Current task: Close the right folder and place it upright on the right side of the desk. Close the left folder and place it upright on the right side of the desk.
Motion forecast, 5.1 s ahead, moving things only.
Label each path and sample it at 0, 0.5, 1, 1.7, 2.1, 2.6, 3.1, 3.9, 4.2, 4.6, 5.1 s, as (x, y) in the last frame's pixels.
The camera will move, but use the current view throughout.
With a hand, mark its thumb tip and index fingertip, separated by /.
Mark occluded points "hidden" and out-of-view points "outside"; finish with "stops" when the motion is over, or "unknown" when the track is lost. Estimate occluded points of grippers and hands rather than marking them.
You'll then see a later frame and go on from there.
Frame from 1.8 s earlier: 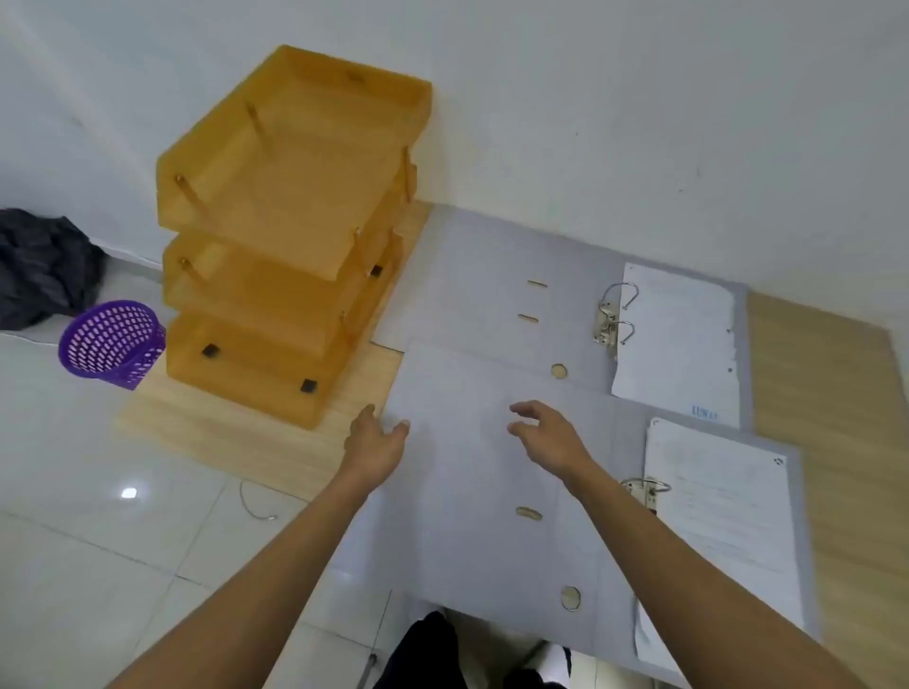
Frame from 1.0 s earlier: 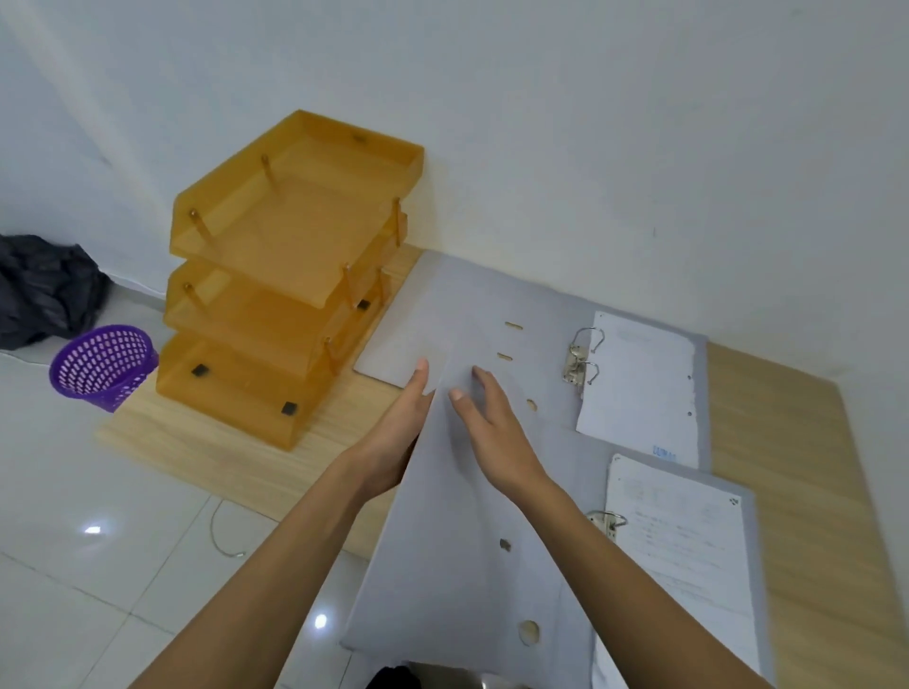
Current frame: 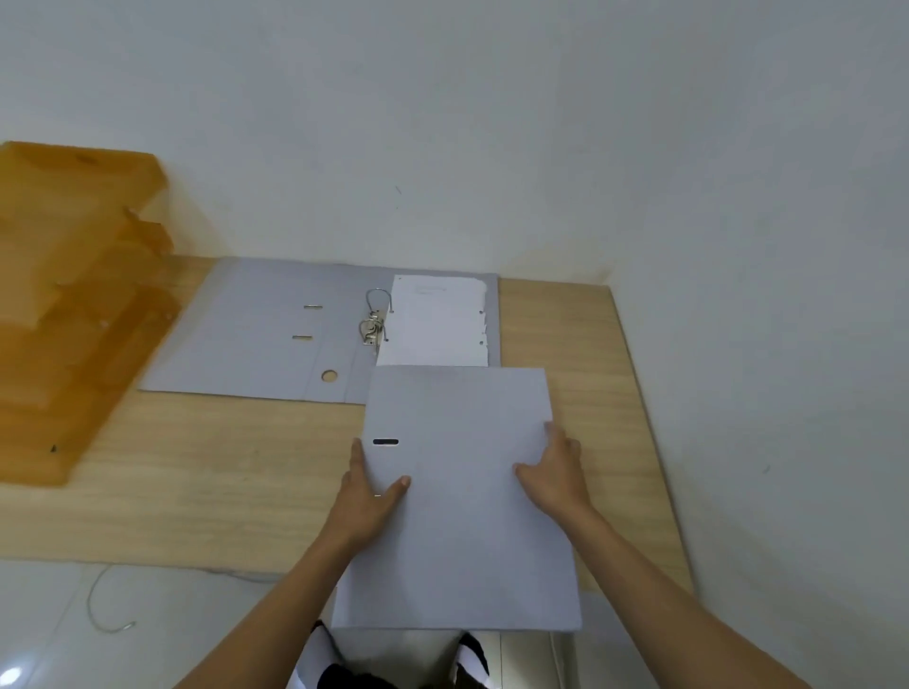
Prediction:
grey lever arch folder: (459, 494) (457, 501) (486, 484) (581, 353) (635, 331) (667, 300) (667, 287) (676, 280) stops
left hand: (412, 475)/(358, 439) (420, 495)/(371, 453) (432, 418)/(461, 443) (617, 401)/(615, 355) (636, 382)/(632, 334) (670, 348)/(645, 290) (690, 322)/(650, 279) (544, 370)/(544, 363) (440, 381)/(443, 372) (276, 387)/(288, 377) (186, 352)/(198, 338)
right hand: (517, 467)/(543, 429) (476, 525)/(474, 462) (500, 449)/(520, 435) (617, 338)/(653, 295) (641, 368)/(665, 342) (686, 326)/(680, 342) (688, 324)/(677, 337) (591, 359)/(578, 364) (492, 360)/(482, 365) (369, 346)/(366, 354) (268, 344)/(280, 347)

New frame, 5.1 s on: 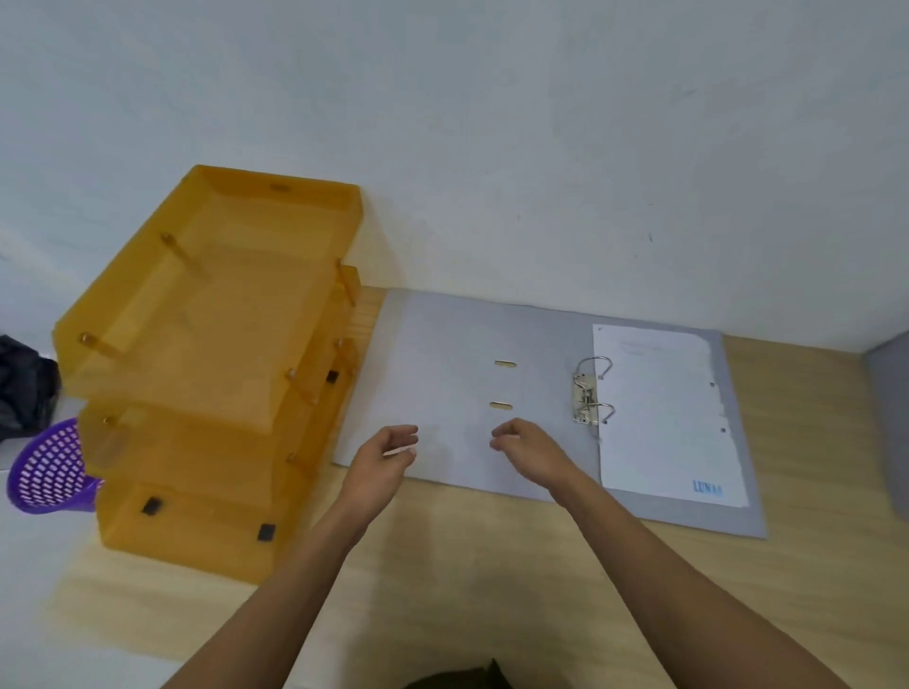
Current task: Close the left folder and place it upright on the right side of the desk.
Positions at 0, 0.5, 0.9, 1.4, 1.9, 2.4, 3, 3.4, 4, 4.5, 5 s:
grey lever arch folder: (547, 405) (551, 407) (572, 459) (574, 463) (612, 456) (623, 448) (645, 467) (638, 470) (675, 463) (777, 410) (875, 423)
left hand: (410, 449)/(418, 428) (384, 458)/(371, 425) (402, 451)/(361, 430) (393, 449)/(388, 429) (548, 374)/(543, 357) (636, 475)/(587, 426) (640, 508)/(587, 444) (620, 496)/(554, 474) (713, 471)/(724, 479) outside/(877, 460) outside
right hand: (495, 439)/(495, 433) (440, 418)/(459, 366) (457, 480)/(472, 422) (414, 442)/(433, 410) (550, 364)/(524, 353) (724, 433)/(709, 410) (686, 482)/(682, 425) (675, 505)/(671, 464) (773, 469)/(717, 450) outside outside

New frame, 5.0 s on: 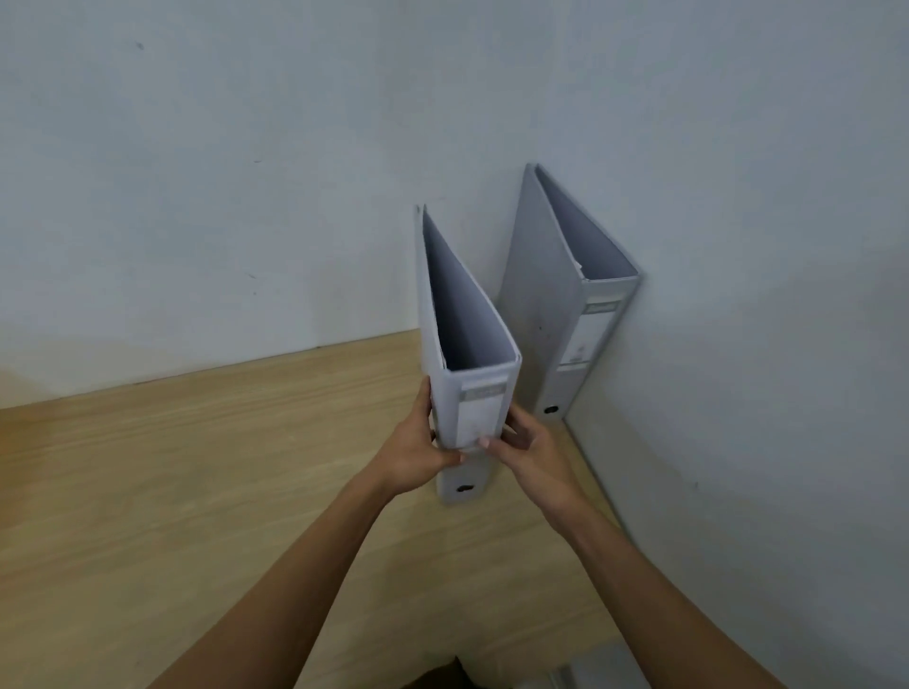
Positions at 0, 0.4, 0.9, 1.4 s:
grey lever arch folder: (466, 362) (494, 343) (517, 304) (517, 299)
left hand: (472, 461)/(440, 374) (494, 436)/(461, 358) (522, 390)/(482, 323) (531, 383)/(484, 327)
right hand: (478, 437)/(484, 391) (505, 419)/(512, 382) (531, 379)/(544, 376) (532, 373)/(547, 374)

